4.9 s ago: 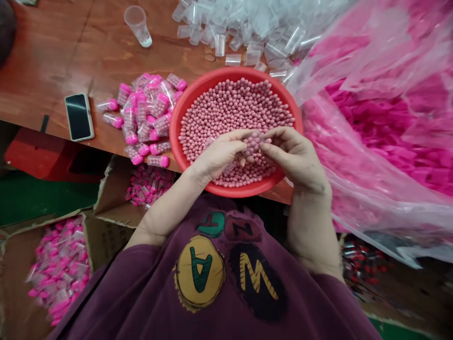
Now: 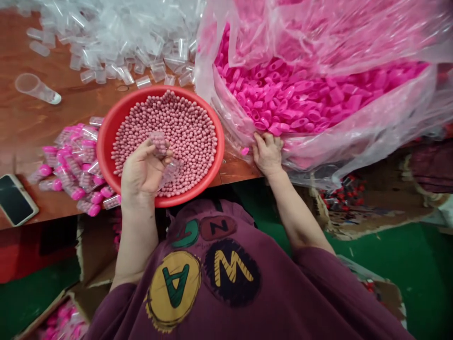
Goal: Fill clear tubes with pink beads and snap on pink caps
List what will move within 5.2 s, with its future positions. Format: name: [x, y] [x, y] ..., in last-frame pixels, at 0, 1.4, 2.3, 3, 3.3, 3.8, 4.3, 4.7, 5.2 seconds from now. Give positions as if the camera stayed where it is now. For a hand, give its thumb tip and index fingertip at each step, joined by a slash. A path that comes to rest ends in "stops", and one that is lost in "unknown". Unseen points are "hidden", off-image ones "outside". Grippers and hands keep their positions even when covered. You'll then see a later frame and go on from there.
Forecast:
clear plastic tube: [159, 144] [172, 154] [179, 151] [172, 157] [182, 171] [183, 163] [112, 199] hidden hidden
pink plastic cap: hidden [176, 141] [176, 140] [165, 147] [190, 162] [185, 149] [115, 188] hidden hidden
large plastic bag of pink caps: [315, 80] [235, 98] stops
left hand: [160, 145]/[158, 139] [180, 149]/[178, 144] [179, 148]/[176, 143] [182, 150]/[177, 147] [189, 158]/[189, 160] [180, 147]/[181, 155] [118, 195]/[119, 177] [126, 174]/[134, 166] [169, 152]/[174, 154]
right hand: [254, 145]/[254, 134] [185, 144]/[180, 138] [181, 145]/[183, 142] [182, 158]/[176, 157] [172, 136]/[171, 138] [178, 170]/[176, 138] [161, 178]/[153, 150] [163, 175]/[164, 163] [200, 160]/[195, 156]

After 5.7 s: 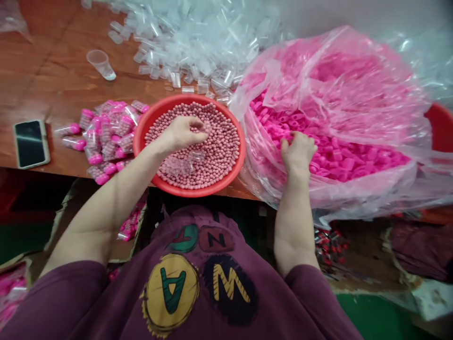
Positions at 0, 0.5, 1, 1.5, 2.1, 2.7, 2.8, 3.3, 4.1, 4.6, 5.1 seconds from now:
clear plastic tube: [201, 128] [204, 146] [194, 153] [194, 152] [193, 153] [191, 150] [191, 151] [192, 153] [188, 162] [189, 160] [192, 155]
pink plastic cap: hidden [260, 130] [199, 140] [198, 140] [189, 142] [195, 132] [187, 139] [186, 140] [195, 150] [195, 147] [196, 146]
left hand: [208, 138]/[206, 136] [199, 145]/[208, 139] [197, 148]/[196, 149] [195, 148]/[195, 147] [196, 152]/[197, 151] [193, 150]/[198, 143] [193, 147]/[197, 144] [195, 147]/[197, 146] [197, 149]/[196, 155] [190, 141]/[196, 153] [198, 149]/[199, 151]
right hand: [285, 142]/[290, 135] [270, 123]/[272, 116] [202, 145]/[209, 141] [206, 139]/[205, 138] [197, 146]/[196, 144] [202, 139]/[203, 135] [196, 141]/[197, 138] [195, 144]/[193, 145] [192, 144]/[188, 134] [187, 169]/[191, 133] [190, 163]/[192, 137]

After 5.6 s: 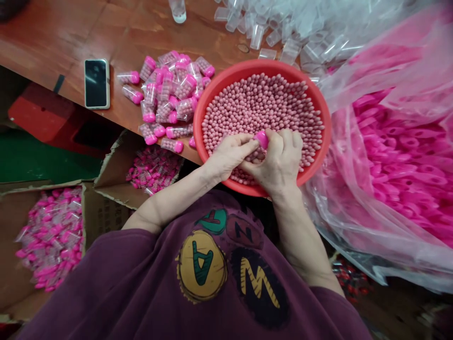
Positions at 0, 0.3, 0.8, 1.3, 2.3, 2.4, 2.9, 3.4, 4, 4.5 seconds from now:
clear plastic tube: [253, 146] [147, 106] hidden hidden hidden hidden hidden hidden hidden hidden
pink plastic cap: [261, 139] [160, 100] hidden hidden hidden hidden hidden hidden hidden hidden
clear plastic tube: hidden hidden hidden [242, 153] [300, 105] [307, 103] [277, 145] [272, 149] [244, 132] [253, 138]
pink plastic cap: hidden hidden hidden hidden hidden hidden hidden hidden [259, 126] [266, 112]
left hand: [277, 132]/[266, 145] [157, 111]/[157, 101] unknown
right hand: [240, 153]/[256, 129] [272, 138]/[269, 132] [244, 160]/[239, 149] [254, 162]/[247, 159] [396, 164]/[390, 157] [385, 161]/[383, 156] [403, 164]/[401, 162] [388, 156]/[390, 145] [267, 128]/[271, 123] [268, 118]/[269, 115]

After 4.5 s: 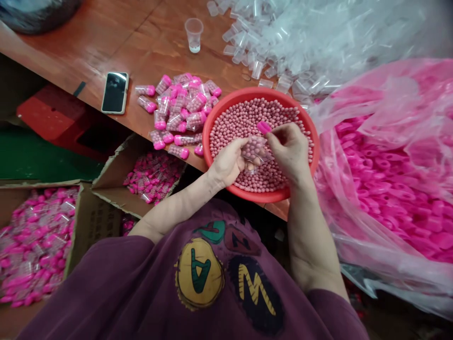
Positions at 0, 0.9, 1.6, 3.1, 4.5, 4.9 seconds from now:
pink plastic cap: [264, 128] [270, 149] [282, 145] [263, 148] hidden hidden
left hand: [250, 136]/[263, 138] [261, 146]/[265, 150] [257, 146]/[266, 146] [269, 147]/[268, 149] unknown
right hand: [265, 134]/[266, 132] [271, 152]/[270, 144] [284, 150]/[283, 142] [268, 158]/[263, 149] [267, 157]/[264, 148] [260, 159]/[260, 144]

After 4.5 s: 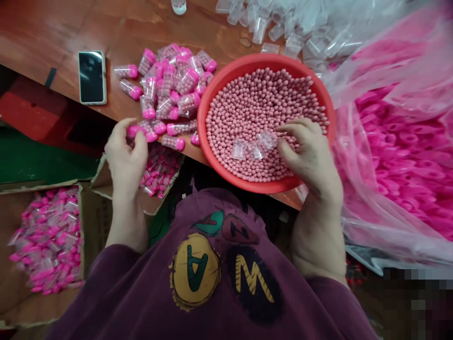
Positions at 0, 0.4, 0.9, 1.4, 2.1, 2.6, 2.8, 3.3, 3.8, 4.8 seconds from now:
clear plastic tube: hidden hidden [276, 124] [283, 132] [267, 132] [268, 138] [264, 138] [261, 141] [260, 132] [258, 136]
pink plastic cap: hidden hidden hidden hidden hidden [291, 126] [279, 131] [274, 138] [275, 126] [271, 129]
right hand: [275, 141]/[271, 131] [265, 144]/[266, 126] [273, 129]/[281, 117] [377, 155]/[387, 151] [383, 152]/[409, 145] [290, 129]/[287, 112] [282, 137]/[278, 124] [279, 144]/[269, 135] [281, 131]/[277, 125] [256, 148]/[266, 123]

